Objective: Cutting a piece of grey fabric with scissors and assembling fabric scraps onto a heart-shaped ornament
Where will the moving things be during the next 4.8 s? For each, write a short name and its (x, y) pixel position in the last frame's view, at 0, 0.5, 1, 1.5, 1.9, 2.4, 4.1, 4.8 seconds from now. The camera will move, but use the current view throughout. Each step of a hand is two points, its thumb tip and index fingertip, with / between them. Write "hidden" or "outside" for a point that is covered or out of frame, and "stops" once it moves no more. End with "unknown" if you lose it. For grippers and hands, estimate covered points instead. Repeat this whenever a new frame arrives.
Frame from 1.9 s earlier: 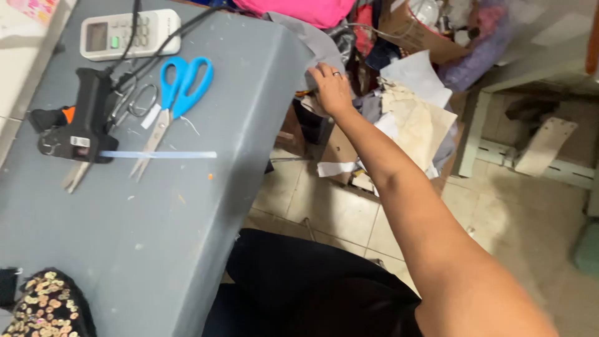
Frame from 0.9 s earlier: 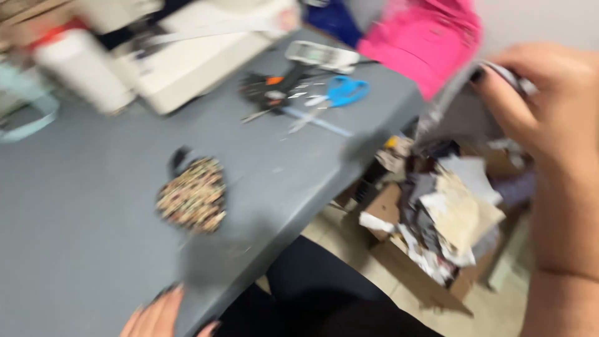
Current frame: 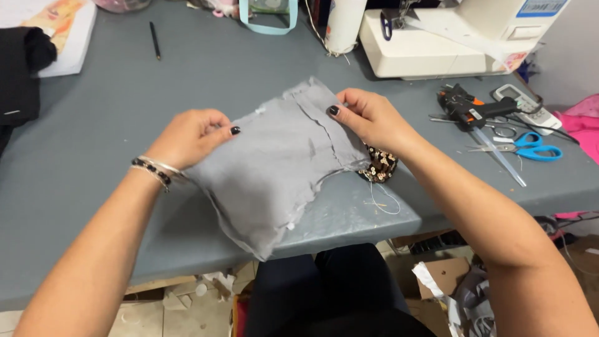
grey fabric piece: (271, 168) (246, 147) (234, 175) (234, 174) (231, 174) (235, 172) (256, 215) (232, 208)
left hand: (231, 133)/(230, 132) (270, 200)/(274, 187) (252, 223)/(270, 197) (279, 218)/(286, 188) (280, 218)/(284, 187) (277, 218)/(285, 187) (184, 229)/(188, 198) (142, 184)/(127, 163)
right hand: (333, 112)/(331, 113) (320, 180)/(311, 166) (295, 223)/(281, 215) (302, 229)/(303, 221) (299, 229)/(303, 221) (300, 216)/(296, 211) (498, 133)/(489, 121) unknown

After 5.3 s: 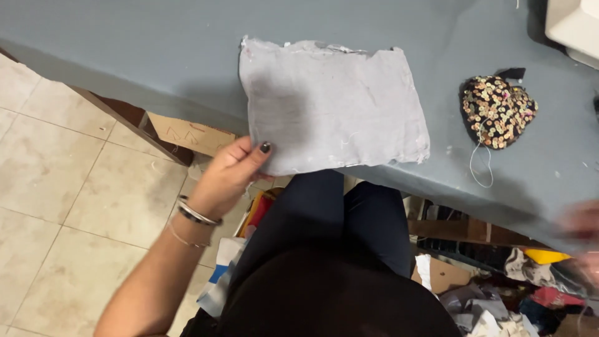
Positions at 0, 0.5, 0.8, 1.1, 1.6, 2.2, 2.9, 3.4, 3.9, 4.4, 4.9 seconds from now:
grey fabric piece: (332, 108) (348, 121) (354, 123) (353, 125) (357, 127) (356, 127) (358, 131) (352, 133) stops
silver metal scissors: hidden (378, 243) (364, 244) (359, 245) (355, 241) (351, 235) (343, 225) (349, 227) (336, 215) (339, 217) (341, 216)
left hand: (268, 150)/(276, 154) (315, 202)/(316, 198) (322, 211)/(318, 207) (326, 216)/(321, 209) (328, 216)/(321, 210) (329, 216)/(323, 218) (327, 220)/(329, 220) (308, 203)/(300, 197) (308, 195)/(301, 207) (310, 201)/(302, 213) (302, 199)/(297, 203)
right hand: (556, 248)/(539, 231) (377, 276)/(390, 263) (354, 270)/(361, 258) (347, 269)/(352, 250) (343, 266)/(356, 257) (341, 258)/(347, 247) (337, 253)/(345, 242) (340, 255)/(353, 250) (328, 239)/(343, 234) (333, 245)/(344, 238) (332, 245)/(349, 244)

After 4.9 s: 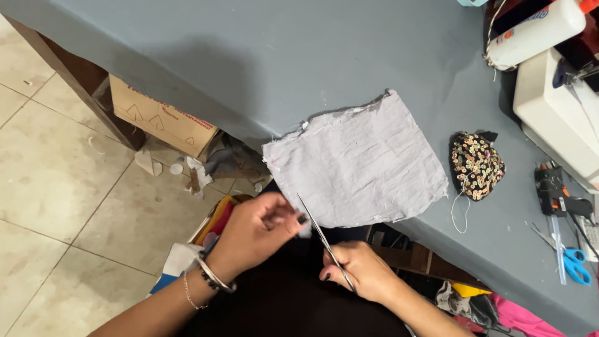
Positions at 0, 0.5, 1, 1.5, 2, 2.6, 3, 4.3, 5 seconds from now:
grey fabric piece: (356, 164) (360, 163) (363, 166) (363, 166) (363, 167) (365, 168) (373, 166) (397, 172) (414, 161)
silver metal scissors: (325, 242) (316, 229) (314, 223) (316, 225) (311, 219) (306, 214) (298, 202) (442, 275) (439, 268)
grey fabric strip: hidden hidden hidden hidden hidden hidden (276, 190) hidden (539, 52)
left hand: (302, 222)/(294, 225) (294, 209)/(284, 220) (297, 215)/(284, 227) (285, 188)/(278, 198) (283, 189)/(281, 191) (281, 195)/(281, 187) (277, 184)/(281, 186) unknown
right hand: (322, 273)/(333, 273) (319, 263)/(323, 257) (316, 257)/(321, 250) (314, 256)/(324, 254) (305, 249)/(316, 254) (301, 244)/(317, 245) (294, 234)/(309, 233) (457, 319)/(400, 301) (447, 300)/(403, 291)

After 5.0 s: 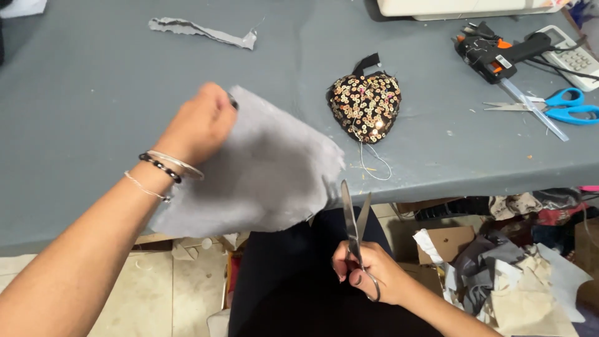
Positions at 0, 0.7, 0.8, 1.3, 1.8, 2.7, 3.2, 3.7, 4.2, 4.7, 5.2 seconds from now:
grey fabric piece: (257, 168) (205, 148) (198, 149) (214, 162) (227, 170) (236, 176) (237, 180) (247, 185) (252, 189) (268, 185) (254, 203)
silver metal scissors: (356, 239) (337, 240) (346, 239) (347, 260) (343, 251) (338, 243) (337, 247) (342, 247) (342, 244) (338, 232) (359, 212)
left hand: (223, 107)/(219, 112) (254, 222)/(253, 199) (253, 211)/(260, 206) (289, 216)/(294, 212) (300, 237)/(308, 221) (307, 244)/(311, 234) (311, 251)/(313, 243) (316, 269)/(323, 257) (317, 271)/(318, 271) (279, 129)/(262, 122) (294, 39)/(282, 1)
right hand: (356, 276)/(343, 276) (339, 274)/(341, 275) (351, 281)/(356, 279) (357, 287)/(367, 303) (337, 280)/(354, 284) (333, 274)/(351, 280) (334, 278)/(350, 285) (334, 274)/(353, 286) (337, 270)/(355, 286) (338, 262)/(345, 272) (352, 249)/(360, 242)

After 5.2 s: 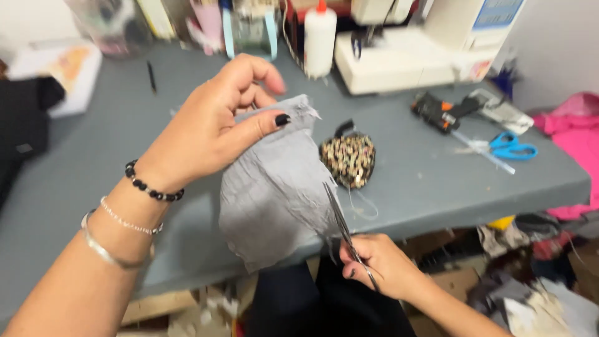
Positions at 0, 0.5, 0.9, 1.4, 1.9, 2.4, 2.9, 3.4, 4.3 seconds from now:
grey fabric piece: (276, 187) (292, 148) (286, 174) (291, 162) (295, 193) (300, 191) (293, 198) (295, 208) (290, 212)
silver metal scissors: (348, 239) (351, 206) (354, 199) (354, 217) (353, 210) (354, 201) (346, 195) stops
left hand: (285, 116)/(277, 98) outside/(289, 39) (315, 0)/(285, 46) outside/(310, 28) (339, 31)/(323, 64) (330, 55)/(316, 86) (323, 82)/(312, 104) (321, 99)/(314, 113) (314, 109)/(313, 126)
right hand: (346, 268)/(354, 267) (349, 247)/(352, 236) (348, 241)/(354, 234) (356, 262)/(356, 239) (355, 262)/(351, 237) (349, 251)/(355, 225) (340, 240)/(343, 227) (351, 240)/(340, 226) (345, 238)/(349, 225)

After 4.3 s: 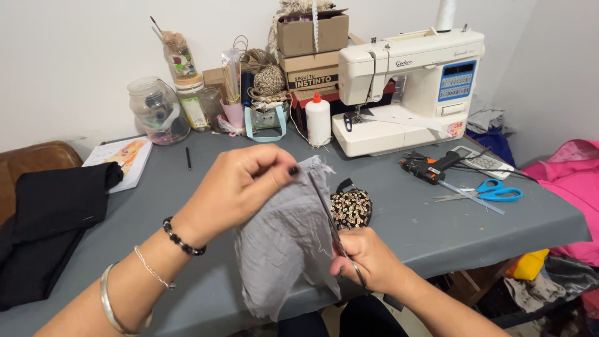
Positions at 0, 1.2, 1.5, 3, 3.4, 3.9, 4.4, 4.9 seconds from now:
grey fabric piece: (283, 239) (283, 260) (287, 256) (288, 265) (285, 269) (280, 269) (251, 234) (265, 266)
silver metal scissors: (334, 229) (334, 265) (336, 260) (326, 242) (324, 238) (319, 222) (348, 212) (355, 166)
left hand: (293, 166)/(296, 178) (284, 201)/(290, 207) (294, 209)/(298, 208) (300, 214)/(302, 222) (298, 213)/(303, 221) (295, 205)/(300, 208) (202, 163)/(208, 164) (189, 280)/(180, 280)
right hand: (333, 267)/(342, 261) (341, 301)/(348, 291) (346, 300)/(347, 292) (327, 280)/(334, 272) (324, 273)/(333, 270) (315, 251)/(322, 254) (315, 255)/(319, 245) (319, 197)/(321, 192)

